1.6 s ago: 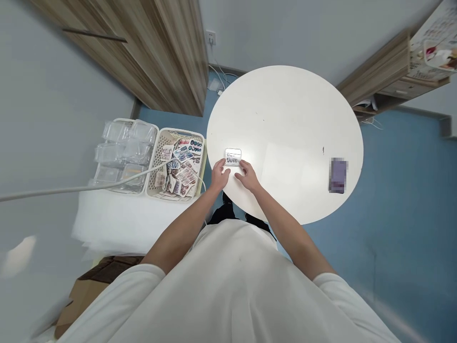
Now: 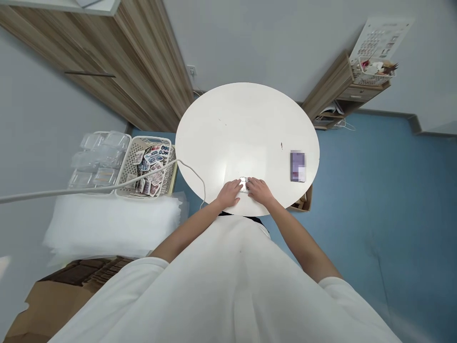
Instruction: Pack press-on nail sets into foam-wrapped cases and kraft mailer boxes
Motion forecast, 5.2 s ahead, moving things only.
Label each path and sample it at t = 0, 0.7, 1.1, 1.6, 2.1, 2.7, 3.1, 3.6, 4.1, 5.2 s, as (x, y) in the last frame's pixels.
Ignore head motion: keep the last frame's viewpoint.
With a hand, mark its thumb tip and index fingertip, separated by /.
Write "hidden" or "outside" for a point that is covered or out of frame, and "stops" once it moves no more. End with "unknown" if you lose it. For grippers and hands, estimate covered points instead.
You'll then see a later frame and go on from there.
translucent white foam sheet: (246, 173) (246, 173) (246, 175) (246, 175) (246, 169) (246, 171) (248, 173) (242, 177) (240, 178) (236, 177)
left hand: (238, 199)/(245, 188) (241, 192)/(245, 186) (240, 189)/(245, 186) (241, 188)/(244, 187) (243, 181)/(244, 180) (244, 189)/(250, 176) (243, 189)/(249, 177) (239, 194)/(242, 183) (242, 190)/(242, 183) (240, 195)/(245, 185)
right hand: (250, 194)/(245, 188) (250, 192)/(246, 182) (247, 201)/(243, 196) (253, 200)/(245, 189) (252, 183)/(247, 182) (251, 175)/(251, 174) (254, 176)/(251, 178) (258, 192)/(264, 183) (251, 188)/(256, 185) (246, 191)/(242, 185)

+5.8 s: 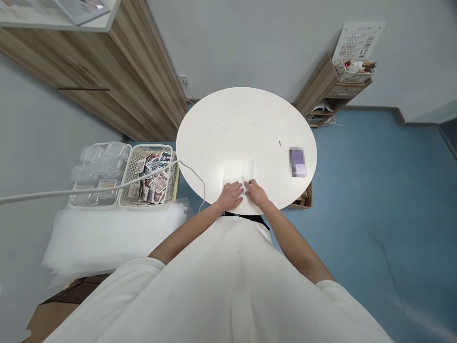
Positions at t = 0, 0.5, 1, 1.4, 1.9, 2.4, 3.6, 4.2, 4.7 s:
translucent white foam sheet: (239, 177) (236, 179) (239, 178) (240, 178) (244, 177) (244, 177) (244, 184) (243, 181) (246, 184)
left hand: (240, 198)/(243, 191) (231, 190)/(219, 185) (232, 186)/(230, 190) (233, 187)/(229, 191) (244, 191)/(243, 195) (245, 198)/(245, 196) (243, 199)/(242, 188) (238, 187)/(236, 182) (240, 190)/(241, 184)
right hand: (248, 193)/(243, 184) (248, 193)/(244, 184) (247, 193)/(244, 183) (244, 195)/(241, 185) (244, 193)/(246, 191) (246, 186)/(247, 180) (244, 199)/(243, 190) (245, 179)/(248, 174) (248, 193)/(249, 185)

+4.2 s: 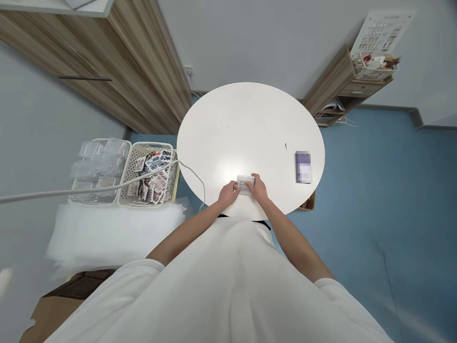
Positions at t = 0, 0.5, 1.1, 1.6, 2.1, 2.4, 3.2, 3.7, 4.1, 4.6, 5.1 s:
clear plastic press-on nail case: (245, 185) (247, 189) (250, 191) (249, 191) (244, 186) (224, 179) (190, 159) stops
translucent white foam sheet: (245, 185) (248, 188) (250, 191) (249, 190) (245, 186) (225, 179) (191, 159) stops
left hand: (239, 190)/(238, 184) (241, 194)/(242, 187) (242, 196)/(236, 188) (245, 200)/(246, 192) (242, 198)/(239, 188) (223, 190)/(218, 180) (192, 173)/(187, 163) (193, 173)/(187, 163) (191, 197)/(185, 188) (152, 254)/(139, 251) (128, 321)/(114, 322)
right hand: (247, 183)/(250, 176) (249, 197)/(250, 188) (256, 199)/(262, 188) (252, 203)/(253, 188) (249, 197)/(248, 184) (230, 189)/(230, 179) (195, 173)/(199, 162) (196, 175)/(199, 163) (204, 192)/(202, 178) (174, 237)/(171, 234) (111, 314)/(111, 296)

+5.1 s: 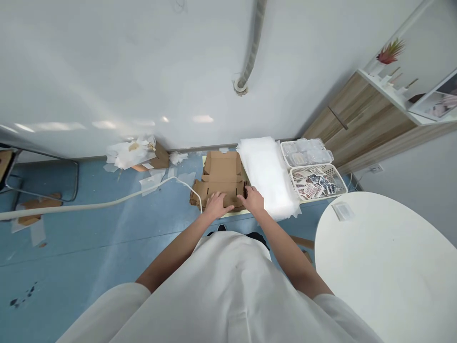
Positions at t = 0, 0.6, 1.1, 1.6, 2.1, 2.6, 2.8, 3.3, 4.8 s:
brown kraft mailer box: (222, 179) (222, 179) (223, 177) (224, 177) (230, 176) (250, 179) (271, 179) (355, 241) (371, 281)
left hand: (232, 205)/(227, 194) (224, 199)/(224, 203) (221, 198)/(223, 200) (224, 203)/(228, 203) (212, 193)/(198, 177) (226, 195)/(222, 183) (243, 192)/(241, 184) (323, 222)/(323, 210) (339, 279)/(349, 283)
right hand: (240, 194)/(245, 189) (248, 187)/(249, 185) (240, 199)/(242, 202) (245, 190)/(249, 183) (258, 189)/(258, 178) (281, 205)/(280, 192) (302, 216)/(303, 202) (378, 295)/(371, 279) (402, 319)/(403, 322)

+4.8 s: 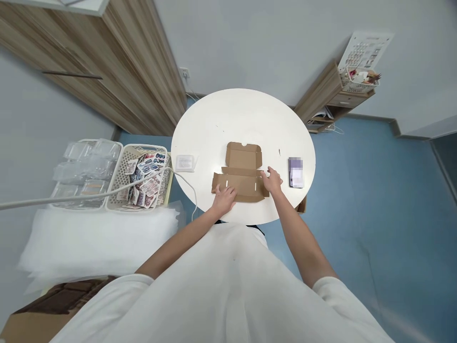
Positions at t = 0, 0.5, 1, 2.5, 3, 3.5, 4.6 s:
left hand: (235, 203)/(239, 195) (240, 197)/(242, 182) (243, 194)/(239, 169) (221, 191)/(212, 178) (218, 190)/(217, 180) (222, 190)/(220, 181) (235, 207)/(235, 180)
right hand: (263, 173)/(267, 168) (263, 162)/(262, 166) (265, 165)/(264, 169) (246, 203)/(246, 179) (245, 204)/(245, 179) (242, 206)/(243, 180) (253, 206)/(253, 180)

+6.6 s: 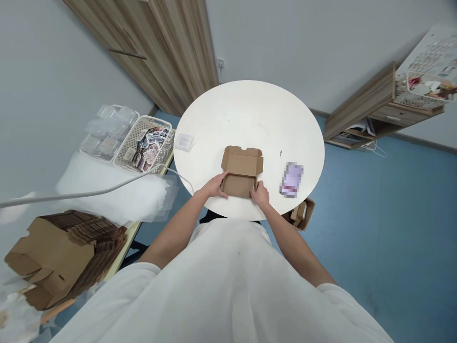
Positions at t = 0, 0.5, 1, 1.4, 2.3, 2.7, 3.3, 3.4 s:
clear plastic press-on nail case: (184, 142) (184, 142) (184, 142) (184, 142) (193, 152) (227, 163) (240, 178) (241, 178)
translucent white foam sheet: (185, 142) (185, 142) (185, 142) (185, 142) (193, 152) (228, 163) (240, 178) (241, 178)
brown kraft mailer box: (241, 172) (243, 171) (245, 167) stops
left hand: (228, 199)/(229, 171) (231, 194)/(222, 174) (227, 186)/(226, 175) (203, 167)/(198, 158) (190, 157)/(188, 151) (220, 170)/(222, 162) (236, 187)/(237, 182) (236, 188)/(237, 183)
right hand: (254, 191)/(256, 188) (251, 189)/(257, 186) (255, 187)/(257, 185) (227, 174)/(230, 169) (198, 154)/(202, 152) (233, 170)/(238, 165) (248, 187)/(246, 178) (248, 188)/(245, 179)

